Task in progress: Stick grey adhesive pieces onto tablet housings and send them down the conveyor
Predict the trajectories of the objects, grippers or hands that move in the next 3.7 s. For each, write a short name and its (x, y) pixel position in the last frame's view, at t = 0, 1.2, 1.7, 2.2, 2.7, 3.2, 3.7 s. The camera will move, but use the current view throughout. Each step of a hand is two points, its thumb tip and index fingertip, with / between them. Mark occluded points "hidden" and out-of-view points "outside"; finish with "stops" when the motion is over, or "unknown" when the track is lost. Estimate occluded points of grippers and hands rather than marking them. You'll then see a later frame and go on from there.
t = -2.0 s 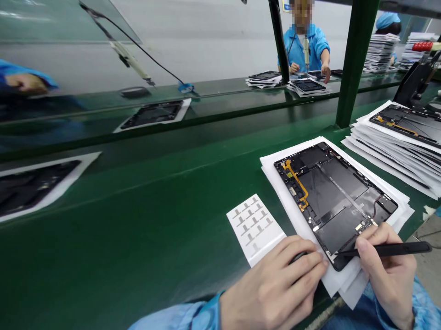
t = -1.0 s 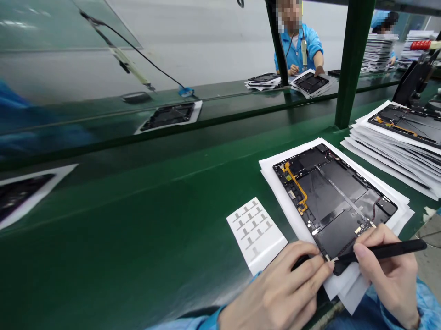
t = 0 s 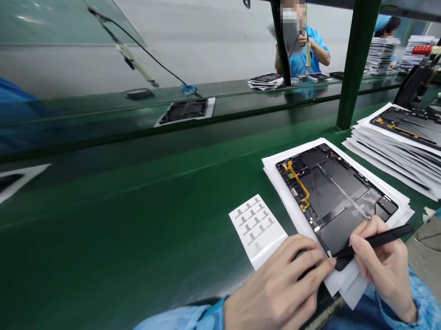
black tweezers: (376, 241) (378, 248) (370, 237) (363, 234) (369, 225) (366, 224) (386, 232)
left hand: (313, 279)/(337, 269) (313, 272)/(336, 261) (306, 277)/(333, 268) (309, 278)/(332, 269) (307, 275)/(334, 265) (304, 267)/(334, 262) (307, 273)/(337, 261)
right hand: (353, 235)/(357, 253) (354, 245)/(357, 260) (353, 248)/(352, 254) (345, 243)/(348, 252) (348, 227)/(358, 241) (345, 229)/(350, 238) (374, 230)/(362, 250)

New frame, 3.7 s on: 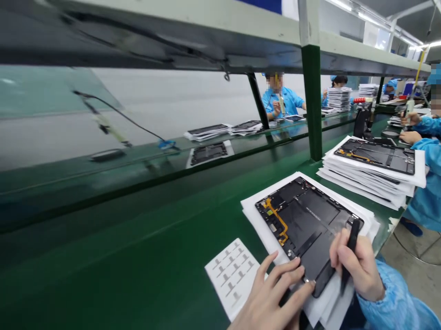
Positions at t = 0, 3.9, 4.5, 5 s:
black tweezers: (351, 247) (345, 257) (239, 275) (237, 255)
left hand: (290, 315)/(317, 291) (242, 297)/(255, 261) (234, 305)/(252, 285) (253, 303)/(258, 266)
right hand: (338, 247)/(336, 271) (322, 232)/(336, 268) (211, 273)/(241, 288) (218, 276)/(223, 276)

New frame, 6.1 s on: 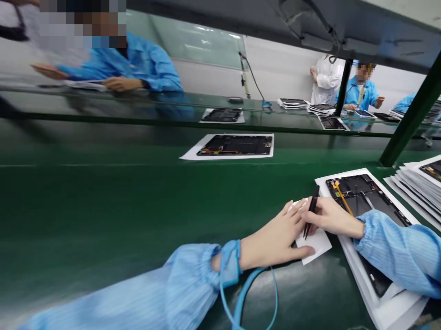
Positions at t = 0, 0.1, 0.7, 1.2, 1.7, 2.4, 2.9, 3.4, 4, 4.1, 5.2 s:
black tweezers: (311, 211) (312, 212) (310, 213) (310, 212) (310, 213) (309, 213) (358, 208) (429, 277) (427, 279) (427, 278) (423, 277)
grey adhesive piece: hidden hidden hidden hidden hidden hidden (339, 242) (383, 275) (379, 272) (380, 272) (376, 268)
left hand: (312, 252)/(312, 227) (312, 254)/(312, 227) (312, 248)/(311, 227) (313, 249)/(317, 217) (312, 259)/(309, 234) (313, 260)/(313, 228) (312, 251)/(318, 210) (360, 288)/(384, 291) (358, 286)/(376, 287) (359, 287)/(376, 286) (365, 290)/(375, 288)
right hand: (301, 215)/(297, 220) (302, 215)/(298, 220) (301, 217)/(301, 222) (303, 218)/(300, 222) (305, 219)/(297, 222) (302, 221)/(301, 225) (339, 210)/(349, 218) (403, 258)/(407, 285) (399, 259)/(405, 290) (399, 258)/(406, 290) (392, 264)/(395, 282)

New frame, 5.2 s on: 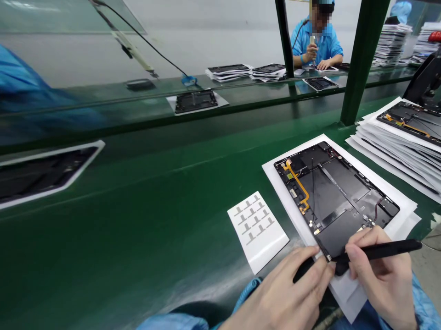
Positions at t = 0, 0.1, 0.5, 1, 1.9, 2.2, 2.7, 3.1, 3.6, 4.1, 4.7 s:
black tweezers: (379, 251) (378, 252) (373, 254) (381, 253) (384, 263) (382, 249) (369, 243) (375, 240) (374, 242) (375, 240) (397, 222)
left hand: (318, 289)/(334, 274) (320, 289)/(334, 274) (322, 292)/(334, 274) (302, 274)/(330, 260) (309, 273)/(332, 263) (308, 281)/(332, 269) (307, 283)/(331, 270) (305, 276)/(333, 266) (312, 275)/(334, 265) (312, 272)/(336, 266) (310, 276)/(336, 268)
right hand: (348, 246)/(351, 266) (346, 247)/(350, 266) (341, 248)/(347, 262) (353, 241)/(359, 268) (352, 256)/(355, 272) (359, 255)/(354, 258) (348, 253)/(347, 260) (355, 244)/(355, 249) (350, 244)/(354, 253) (350, 242)/(353, 251) (371, 218)/(371, 230)

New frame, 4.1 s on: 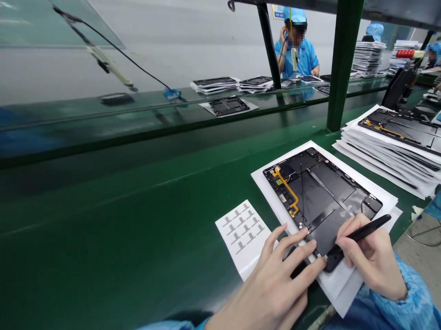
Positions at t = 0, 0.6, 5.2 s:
black tweezers: (360, 235) (378, 216) hidden
black tablet housing on white paper: (321, 203) (321, 203) (188, 140)
left hand: (302, 274)/(326, 264) (300, 279)/(326, 267) (157, 140)/(160, 141)
right hand: (338, 239)/(340, 248) (355, 214)/(357, 226) unknown

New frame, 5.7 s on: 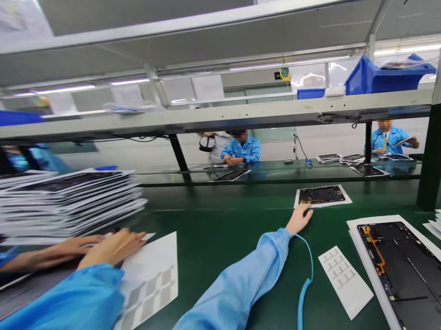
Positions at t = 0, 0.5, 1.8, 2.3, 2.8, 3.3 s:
black tweezers: hidden (403, 242) (353, 245) stops
left hand: (314, 208)/(313, 204) (340, 256)/(346, 252) (356, 290)/(351, 255) (357, 282)/(353, 252) (356, 284)/(353, 256) (356, 285)/(353, 258)

